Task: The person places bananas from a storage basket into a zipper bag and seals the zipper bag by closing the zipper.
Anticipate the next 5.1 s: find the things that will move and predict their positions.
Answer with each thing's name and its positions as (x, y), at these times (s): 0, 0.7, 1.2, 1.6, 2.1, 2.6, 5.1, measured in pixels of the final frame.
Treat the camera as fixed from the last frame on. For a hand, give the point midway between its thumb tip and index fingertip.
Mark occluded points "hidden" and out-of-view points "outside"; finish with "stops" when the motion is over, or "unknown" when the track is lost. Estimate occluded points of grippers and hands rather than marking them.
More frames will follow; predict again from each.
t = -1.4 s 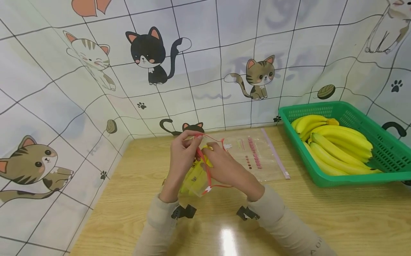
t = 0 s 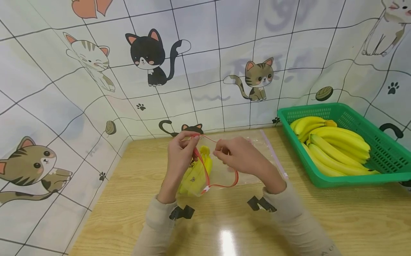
yellow banana: (335, 154) (335, 154) (335, 154) (335, 154) (335, 154) (332, 151) (336, 137)
right hand: (218, 156) (233, 145) (254, 141) (288, 125) (314, 129) (316, 139) (326, 111)

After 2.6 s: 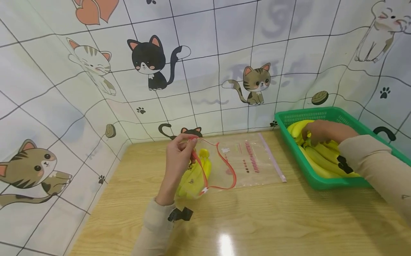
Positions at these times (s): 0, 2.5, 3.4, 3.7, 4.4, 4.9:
yellow banana: (326, 152) (329, 139) (302, 108) (293, 105) (265, 109) (242, 118)
right hand: (312, 142) (321, 115) (292, 93) (281, 92) (263, 100) (250, 110)

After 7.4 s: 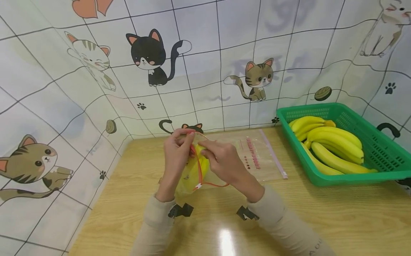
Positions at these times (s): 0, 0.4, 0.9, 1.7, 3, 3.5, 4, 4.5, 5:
right hand: (202, 148) (203, 149) (203, 149) (199, 154) (202, 162) (212, 156) (247, 143) (282, 123) (298, 133)

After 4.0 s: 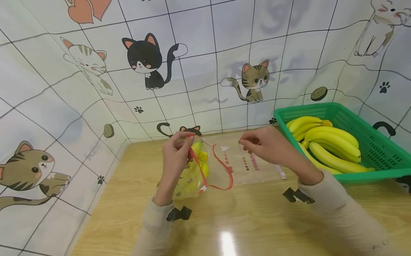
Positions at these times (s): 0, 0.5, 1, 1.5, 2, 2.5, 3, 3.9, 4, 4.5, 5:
yellow banana: (319, 165) (319, 165) (319, 165) (319, 165) (319, 165) (318, 166) (318, 166) (315, 150) (317, 144) (310, 115) (283, 104)
right hand: (244, 145) (278, 124) (295, 133) (302, 143) (302, 145) (303, 151) (305, 155) (316, 132) (318, 127) (316, 103) (295, 95)

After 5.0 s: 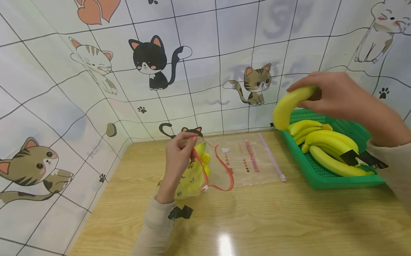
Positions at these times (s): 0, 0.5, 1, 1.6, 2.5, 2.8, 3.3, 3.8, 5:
clear cartoon-print bag with red zipper: (198, 171) (197, 172) (196, 172) (193, 173) (195, 176) (195, 176) (193, 177) (193, 177) (189, 170)
yellow banana: (287, 105) (255, 119) (224, 143) (206, 155) (199, 163) (198, 161) (196, 162) (195, 163) hidden
left hand: (199, 137) (198, 137) (198, 136) (197, 136) (198, 136) (199, 136) (200, 136) (201, 137) (183, 131)
right hand: (296, 98) (270, 112) (239, 136) (215, 146) (202, 153) (202, 152) (201, 149) (201, 154) (207, 159)

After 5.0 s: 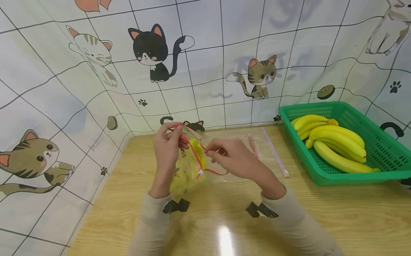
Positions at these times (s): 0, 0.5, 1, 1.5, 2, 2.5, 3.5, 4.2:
clear cartoon-print bag with red zipper: (191, 165) (194, 165) (211, 167) (221, 166) (225, 163) (229, 158) (233, 157) (225, 158)
left hand: (185, 126) (177, 124) (190, 120) (206, 125) (211, 126) (217, 131) (238, 146) (255, 118)
right hand: (209, 155) (230, 138) (239, 131) (238, 131) (240, 131) (248, 123) stops

